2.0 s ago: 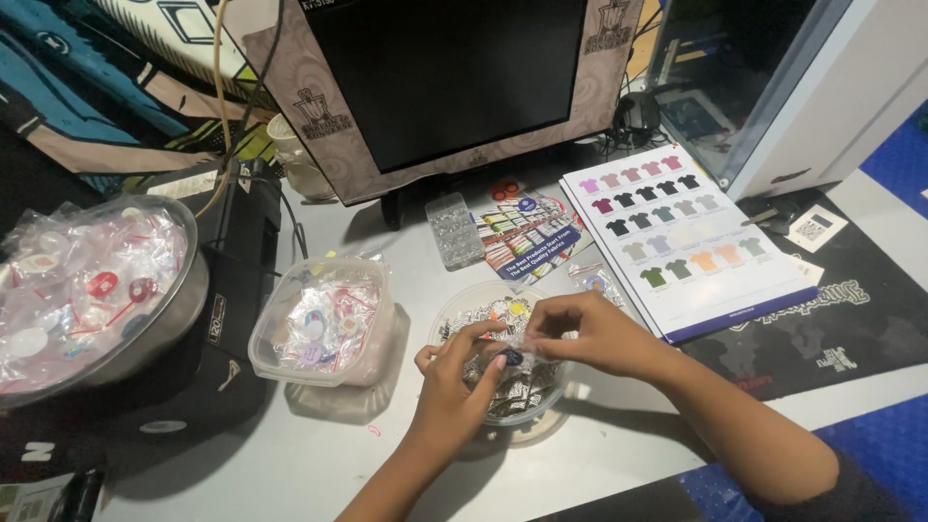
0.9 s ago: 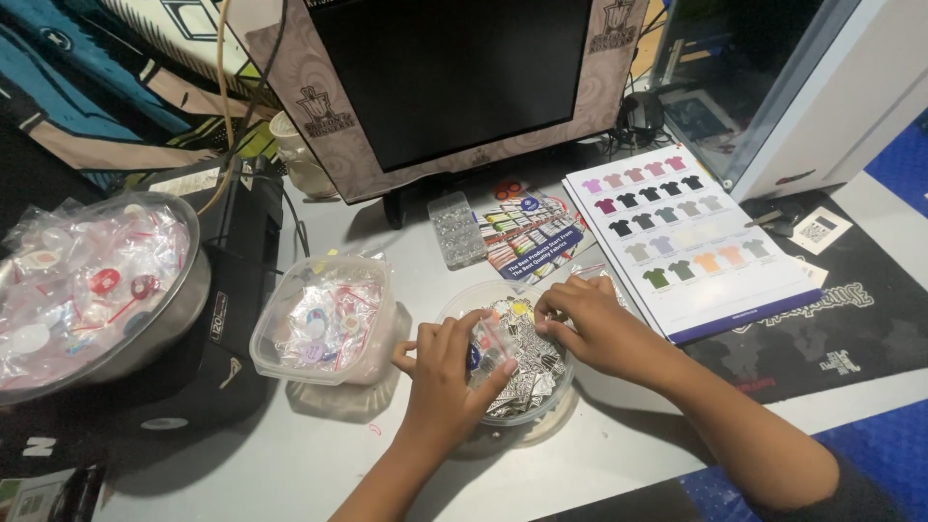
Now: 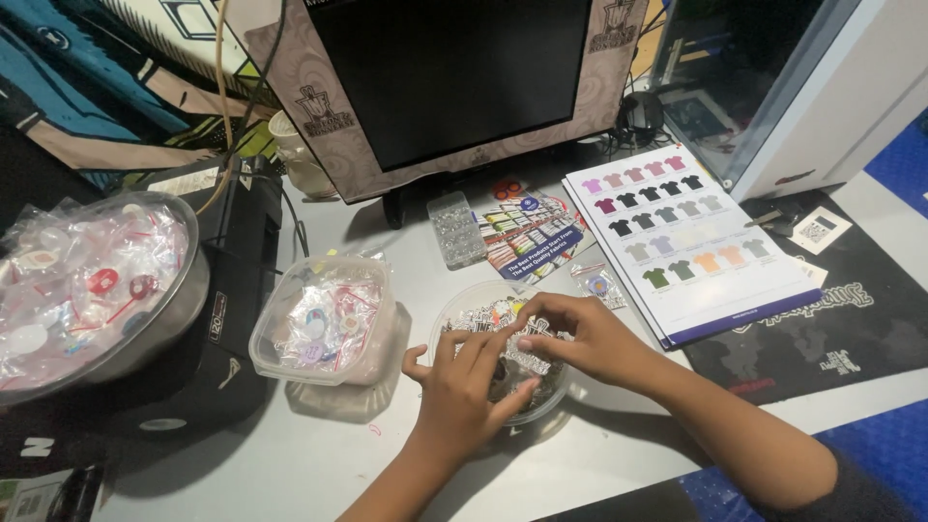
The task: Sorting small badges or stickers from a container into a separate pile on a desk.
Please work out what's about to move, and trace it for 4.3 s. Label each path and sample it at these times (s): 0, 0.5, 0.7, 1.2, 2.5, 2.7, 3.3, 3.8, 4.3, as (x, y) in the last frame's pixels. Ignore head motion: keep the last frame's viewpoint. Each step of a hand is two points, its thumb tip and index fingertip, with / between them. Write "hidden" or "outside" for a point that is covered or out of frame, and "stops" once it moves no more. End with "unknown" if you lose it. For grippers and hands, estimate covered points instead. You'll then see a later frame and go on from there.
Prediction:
small clear bag with blue badge: (505, 368) (512, 368) (514, 366) (512, 349) (502, 338) (507, 340) (507, 343) (503, 341) (495, 327)
black-and-white logo sticker: (534, 334) (527, 332) (527, 330) (523, 317) hidden hidden hidden hidden hidden
left hand: (534, 378)/(514, 328) (537, 375)/(510, 328) (539, 365)/(508, 330) (533, 353)/(501, 315) (518, 349)/(494, 307) (523, 351)/(500, 314) (519, 356)/(501, 312) (521, 354)/(499, 310) (486, 329)/(482, 319)
right hand: (518, 345)/(516, 332) (522, 350)/(508, 335) (524, 347)/(508, 333) (509, 331)/(544, 329) (509, 336)/(509, 338) (506, 342)/(514, 334) (508, 344)/(513, 339) (505, 340)/(503, 340) (510, 322)/(508, 316)

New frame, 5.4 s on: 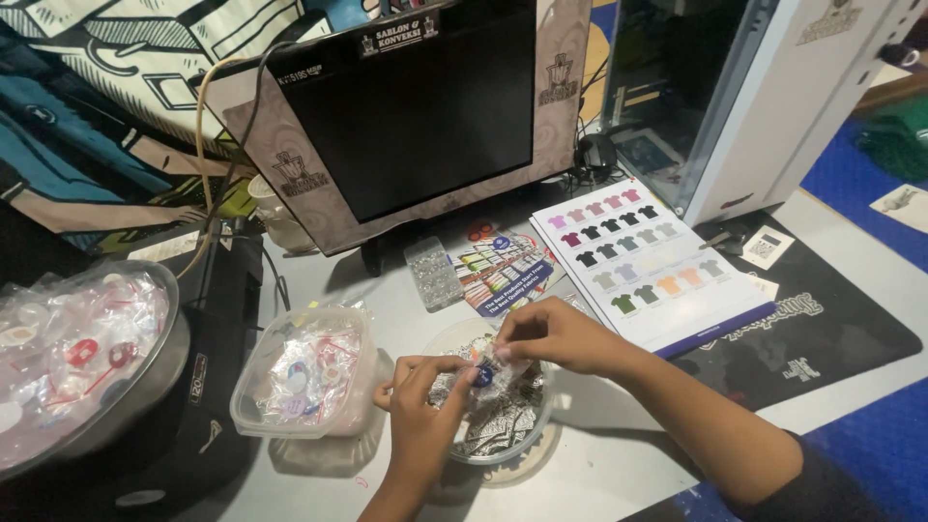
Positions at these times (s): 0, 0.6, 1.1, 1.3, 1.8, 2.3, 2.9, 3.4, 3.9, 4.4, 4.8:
small clear bag with blue badge: (493, 371) (533, 398) (574, 319) stops
small clear bag with dark badge: hidden hidden hidden hidden (318, 364) (318, 356) (460, 380) (484, 403) (468, 401) (456, 400) (452, 400)
left hand: (476, 376)/(472, 370) (519, 411)/(510, 405) (436, 391)/(430, 383) (346, 359)/(340, 347) (308, 382)/(309, 384) (301, 355)/(309, 350) (436, 378)/(436, 374) (504, 421)/(475, 360) (495, 419)/(463, 371) (487, 409)/(445, 376) (484, 400)/(448, 373)
right hand: (496, 356)/(497, 360) (551, 381)/(547, 383) (573, 298)/(569, 297) (572, 300)/(565, 291) (565, 300)/(563, 285) (507, 319)/(499, 319) (480, 370)/(476, 376) (485, 377)/(478, 360) (482, 382)/(472, 350) (478, 387)/(474, 390) (474, 401)/(470, 394)

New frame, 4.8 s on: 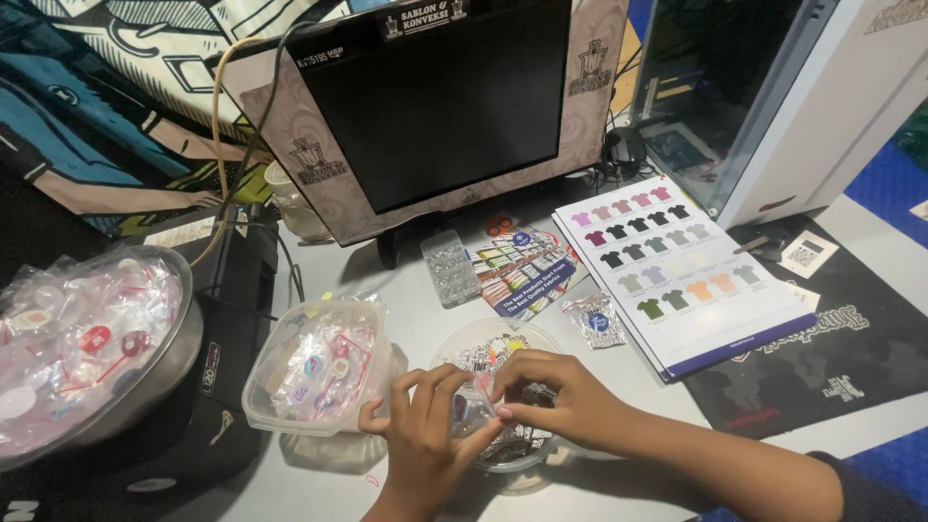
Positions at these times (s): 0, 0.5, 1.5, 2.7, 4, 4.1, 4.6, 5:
small clear bag with dark badge: (473, 407) (484, 413) (469, 404) (497, 402) (493, 415) (494, 416) (493, 409) (493, 418)
left hand: (506, 409)/(468, 378) (504, 411)/(482, 379) (498, 410)/(471, 366) (503, 409)/(490, 379) (504, 420)/(493, 377) (494, 410)/(499, 411) (479, 399)/(482, 401) (495, 404)/(494, 407)
right hand: (496, 411)/(492, 402) (500, 406)/(493, 406) (518, 387)/(528, 379) (511, 409)/(506, 377) (520, 419)/(520, 409) (504, 426)/(516, 414) (507, 398)/(495, 398) (505, 413)/(509, 407)

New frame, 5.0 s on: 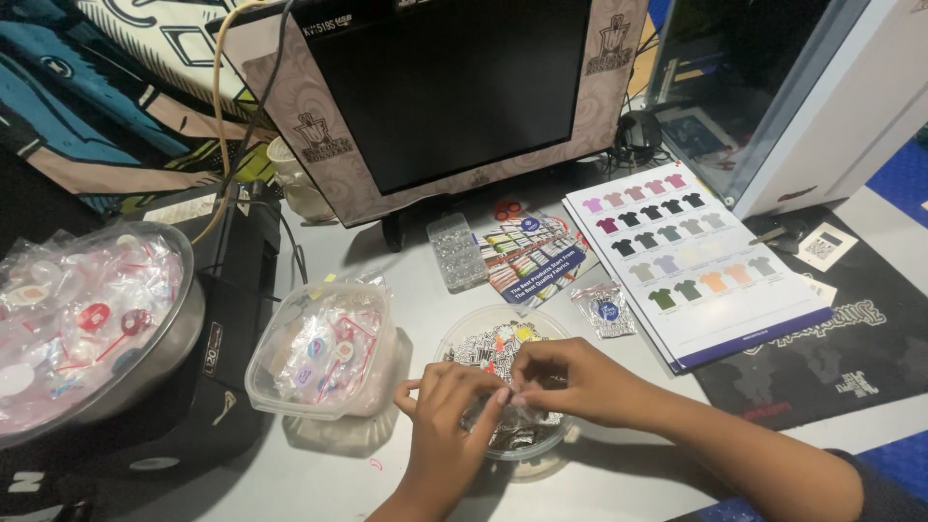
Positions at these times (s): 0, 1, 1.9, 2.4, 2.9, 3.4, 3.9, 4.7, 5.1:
small clear bag with dark badge: (503, 406) (505, 400) (482, 387) (491, 385) (511, 398) (512, 407) (511, 401) (520, 404) (485, 387)
left hand: (505, 392)/(504, 395) (535, 419)/(500, 355) (512, 402)/(490, 350) (510, 402)/(497, 351) (524, 411)/(514, 366) (534, 421)/(516, 374) (524, 415)/(513, 365) (535, 424)/(522, 374) (506, 403)/(491, 356)
right hand: (515, 401)/(520, 395) (520, 392)/(521, 388) (539, 371)/(548, 365) (529, 359)/(526, 364) (516, 380)/(549, 386) (518, 395)/(521, 399) (513, 389)/(503, 387) (520, 401)/(532, 402) (553, 401)/(556, 371)

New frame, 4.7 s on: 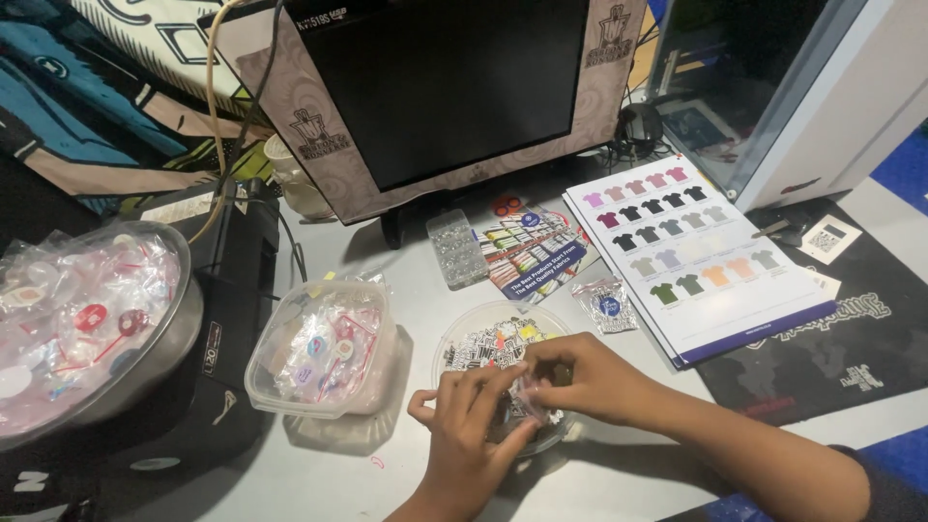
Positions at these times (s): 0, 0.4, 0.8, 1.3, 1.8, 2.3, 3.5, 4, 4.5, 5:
small clear bag with dark badge: (522, 400) (486, 384) (485, 382) (496, 375) (512, 379) (524, 399) (524, 402) (511, 388) (518, 387) (517, 380)
logo sticker with yellow backing: hidden (553, 368) (542, 354) (526, 353) (524, 356) hidden hidden hidden hidden hidden
left hand: (537, 420)/(523, 370) (507, 399)/(492, 352) (505, 395)/(487, 349) (508, 398)/(488, 350) (518, 401)/(502, 348) (541, 420)/(529, 366) (541, 415)/(520, 367) (495, 391)/(497, 357) (506, 392)/(493, 354) (505, 389)/(486, 353)
right hand: (522, 398)/(534, 398) (555, 397)/(558, 366) (534, 372)/(512, 332) (524, 362)/(510, 356) (536, 383)/(508, 335) (526, 392)/(532, 392) (527, 398)/(516, 403) (529, 382)/(525, 382) (532, 378)/(535, 376) (529, 378)/(535, 380)

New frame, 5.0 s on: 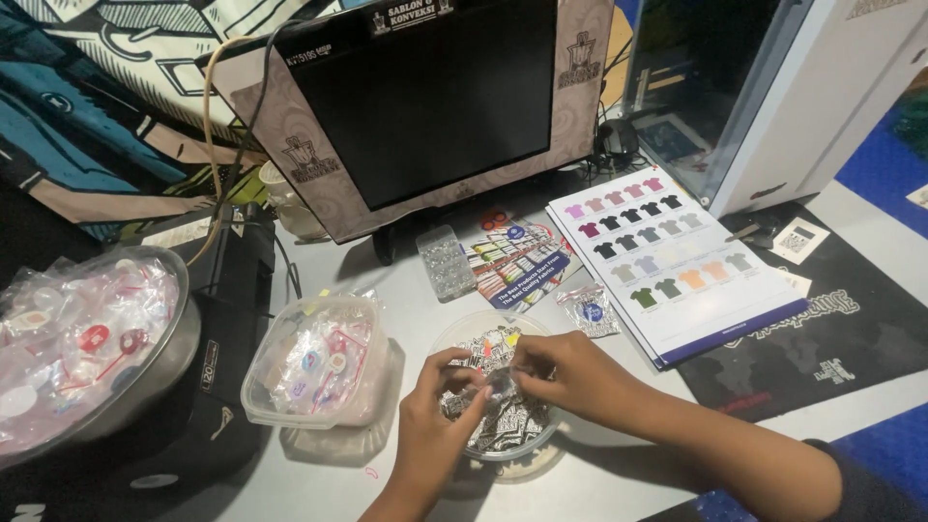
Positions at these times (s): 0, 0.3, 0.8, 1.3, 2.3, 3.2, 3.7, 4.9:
small clear bag with dark badge: (500, 384) (497, 385) (498, 391) (500, 389) (496, 392) (495, 394) (497, 395) (583, 291)
left hand: (488, 393)/(470, 359) (485, 394)/(469, 362) (484, 397)/(467, 367) (483, 393)/(464, 363) (489, 400)/(470, 367) (474, 392)/(452, 367) (475, 394)/(450, 368) (435, 386)/(417, 360)
right hand: (512, 382)/(518, 384) (512, 383)/(498, 379) (510, 390)/(501, 391) (517, 382)/(497, 382) (509, 389)/(519, 391) (509, 388)/(510, 398) (516, 395)/(510, 397) (603, 266)/(586, 264)

